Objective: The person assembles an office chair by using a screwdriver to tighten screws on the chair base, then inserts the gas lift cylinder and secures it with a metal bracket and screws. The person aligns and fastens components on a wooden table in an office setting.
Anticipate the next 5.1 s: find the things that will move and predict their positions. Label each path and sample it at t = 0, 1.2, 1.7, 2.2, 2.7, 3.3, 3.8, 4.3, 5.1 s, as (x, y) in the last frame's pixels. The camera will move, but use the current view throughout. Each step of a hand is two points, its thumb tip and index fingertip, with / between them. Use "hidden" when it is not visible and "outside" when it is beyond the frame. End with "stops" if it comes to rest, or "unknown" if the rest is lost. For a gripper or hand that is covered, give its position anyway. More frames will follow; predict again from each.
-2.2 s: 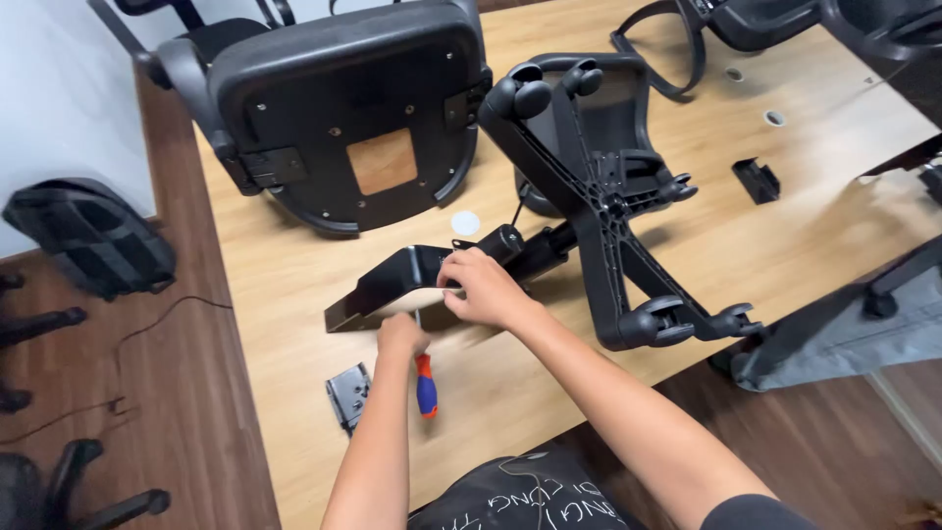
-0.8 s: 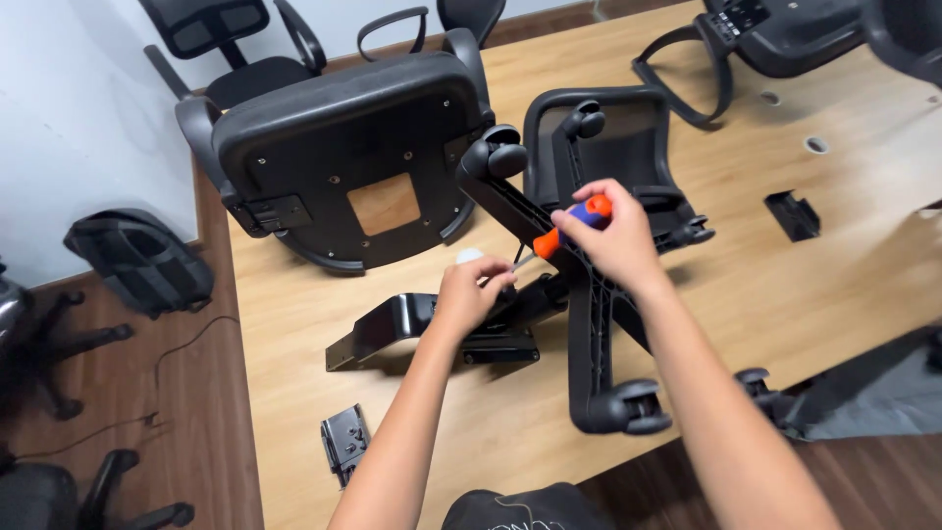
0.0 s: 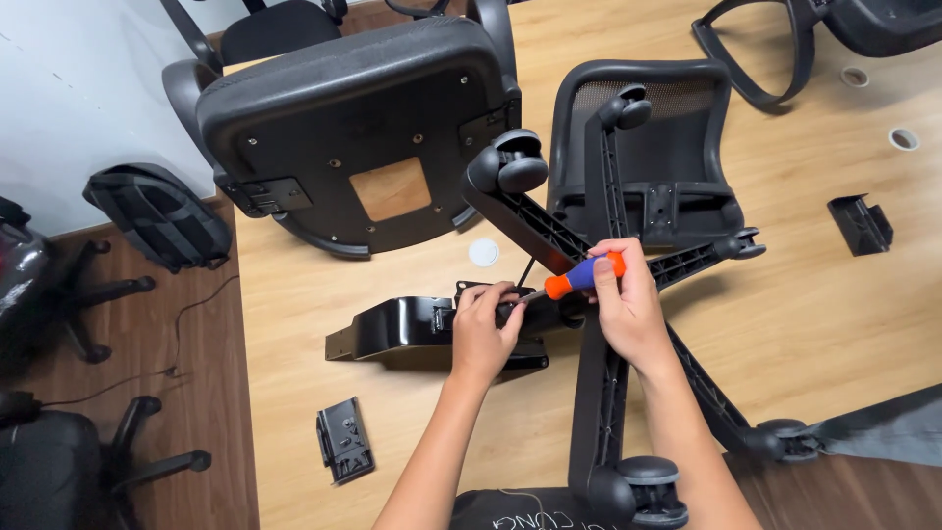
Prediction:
black five-star chair base with casters: (609, 291) (616, 290) (614, 311) stops
left hand: (519, 305)/(513, 286) (512, 189)/(536, 191) (509, 198)/(525, 200) (535, 311)/(543, 295) (572, 309)/(569, 287) (574, 303)/(577, 283) (582, 309)/(580, 281) (575, 313)/(565, 282) (578, 306)/(587, 278)
right hand: (597, 258)/(593, 256) (605, 250)/(591, 246) (596, 251)/(584, 249) (622, 238)/(615, 264) (596, 227)/(600, 276) (624, 223)/(615, 255) (600, 226)/(601, 255) (576, 235)/(593, 266) (603, 298)/(582, 272)

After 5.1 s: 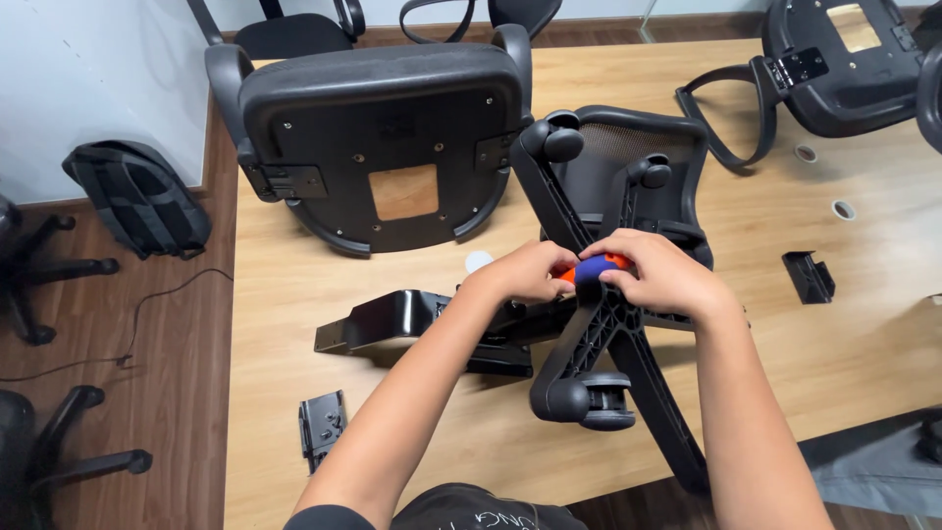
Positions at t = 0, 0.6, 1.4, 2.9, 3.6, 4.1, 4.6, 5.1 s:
left hand: (573, 293)/(582, 271) (574, 292)/(564, 270) (572, 290)/(564, 279) (585, 287)/(570, 294) stops
right hand: (601, 280)/(584, 256) (610, 225)/(621, 254) (591, 211)/(591, 240) (611, 225)/(614, 258) (614, 211)/(608, 239) (611, 214)/(608, 244) (604, 227)/(608, 255) (604, 207)/(603, 237)

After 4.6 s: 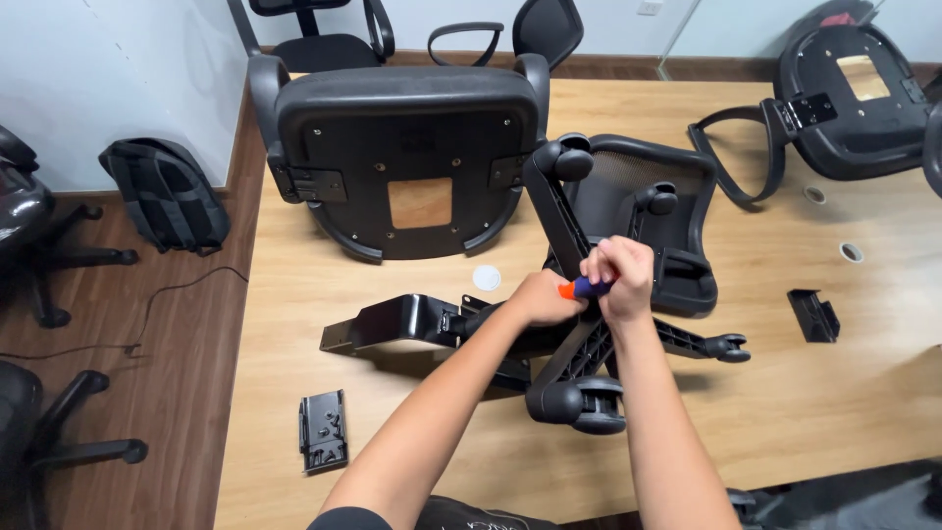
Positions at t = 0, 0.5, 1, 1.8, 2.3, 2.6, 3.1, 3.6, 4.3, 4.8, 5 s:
left hand: (580, 306)/(571, 306) (586, 305)/(574, 308) (589, 296)/(585, 293) (587, 294)/(581, 286) (581, 312)/(573, 279) (565, 305)/(572, 280) (568, 304)/(573, 281) (555, 319)/(547, 286) (518, 325)/(516, 307) (543, 310)/(553, 299) (545, 310)/(548, 296)
right hand: (608, 241)/(611, 269) (610, 223)/(607, 252) (602, 223)/(595, 249) (572, 258)/(600, 265) (582, 266)/(595, 265) (586, 287)/(584, 247) (588, 290)/(586, 237) (567, 278)/(573, 259) (577, 277)/(599, 255) (582, 277)/(583, 238) (581, 260)/(606, 241)

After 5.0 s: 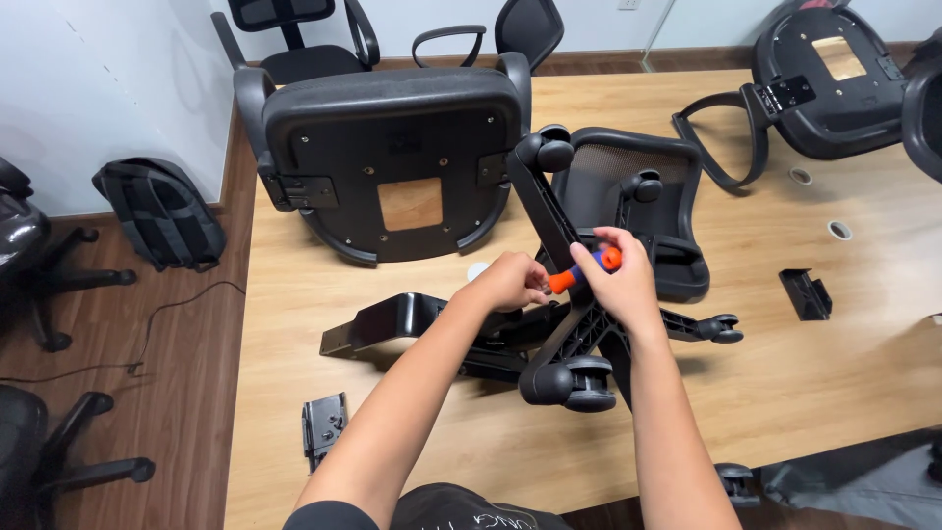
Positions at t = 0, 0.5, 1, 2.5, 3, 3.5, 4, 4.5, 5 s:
orange and blue screwdriver: (571, 277) (564, 272) (569, 278) (577, 272) (584, 256) (416, 279) (301, 354) (317, 356) (429, 282)
left hand: (544, 303)/(546, 290) (539, 307)/(540, 290) (542, 315)/(532, 290) (522, 317)/(525, 306) (515, 276)/(511, 270) (381, 282)/(388, 289) (319, 392)/(318, 397) (337, 408)/(335, 402) (376, 319)/(370, 323)
right hand: (577, 251)/(599, 231) (565, 258)/(579, 239) (571, 251)/(585, 239) (577, 259)/(594, 239) (594, 238)/(612, 226) (424, 281)/(428, 250) (307, 363)/(308, 335) (323, 364)/(322, 339) (427, 278)/(436, 252)

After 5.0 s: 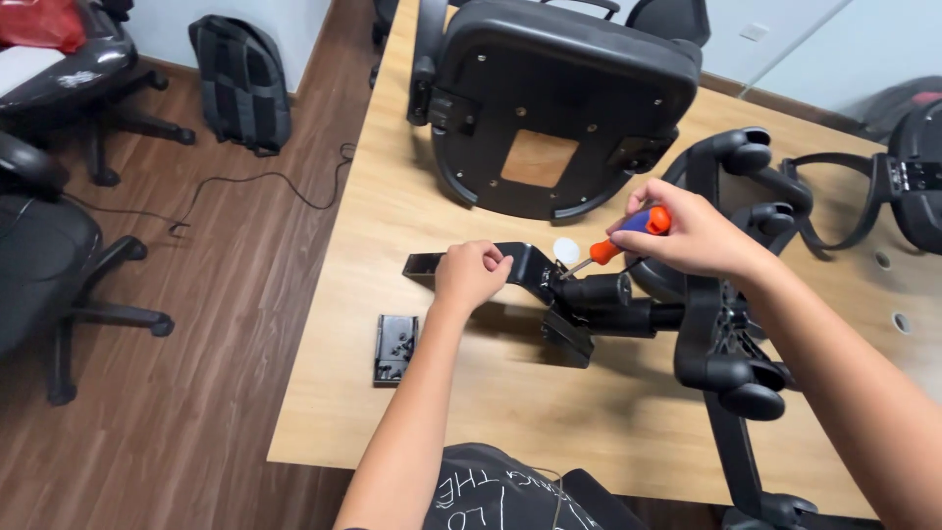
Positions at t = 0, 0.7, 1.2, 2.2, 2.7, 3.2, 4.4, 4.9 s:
orange and blue screwdriver: (615, 243) (731, 266) (708, 253) (482, 328) (470, 329) (478, 323) (439, 309) (439, 309)
black cylindrical tension knob: (601, 291) (616, 290) (611, 291) (599, 303) (593, 293) (593, 295) (588, 290) (571, 286)
left hand: (508, 261)/(499, 263) (619, 305)/(630, 277) (609, 308)/(623, 257) (466, 334)/(471, 327) (457, 331)/(461, 319) (463, 321)/(460, 312) (519, 293)/(528, 268) (519, 292)/(529, 265)
right hand: (619, 239)/(632, 216) (724, 257)/(732, 257) (713, 251)/(713, 246) (601, 275)/(592, 273) (600, 279)/(594, 267) (590, 289)/(601, 299) (565, 287)/(585, 304) (579, 309)/(580, 276)

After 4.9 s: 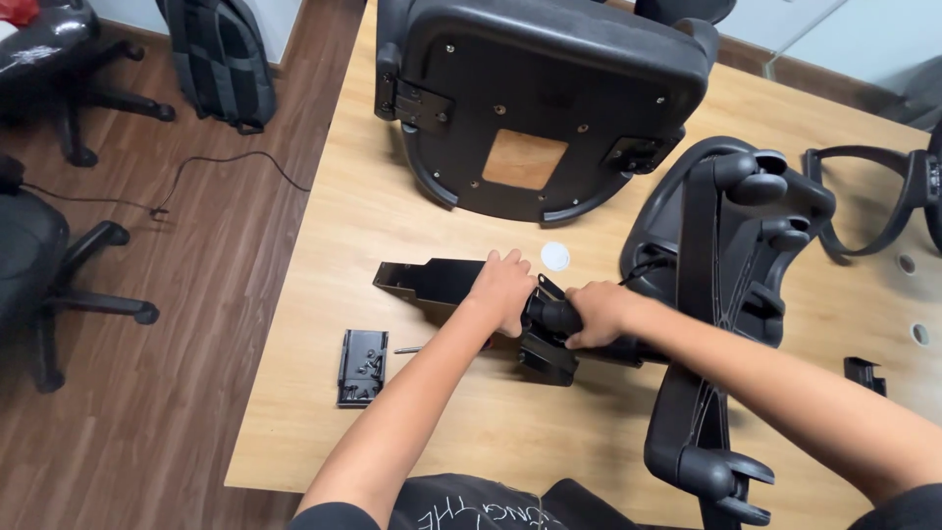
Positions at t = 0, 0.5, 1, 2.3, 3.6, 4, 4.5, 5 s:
black cylindrical tension knob: (567, 317) (580, 319) (573, 316) (578, 318) stops
left hand: (509, 325)/(522, 294) (517, 285)/(504, 278) (521, 291)/(522, 276) (518, 287)/(519, 273) (525, 288)/(526, 274) (523, 289)/(524, 275) (525, 292)/(526, 274) (530, 296)/(527, 286)
right hand: (574, 345)/(577, 305) (562, 321)/(574, 336) (558, 327)/(569, 298) (569, 312)/(587, 330) (585, 292)/(600, 295) (586, 303)/(608, 297) (596, 285)/(613, 316) (588, 299)/(602, 312)

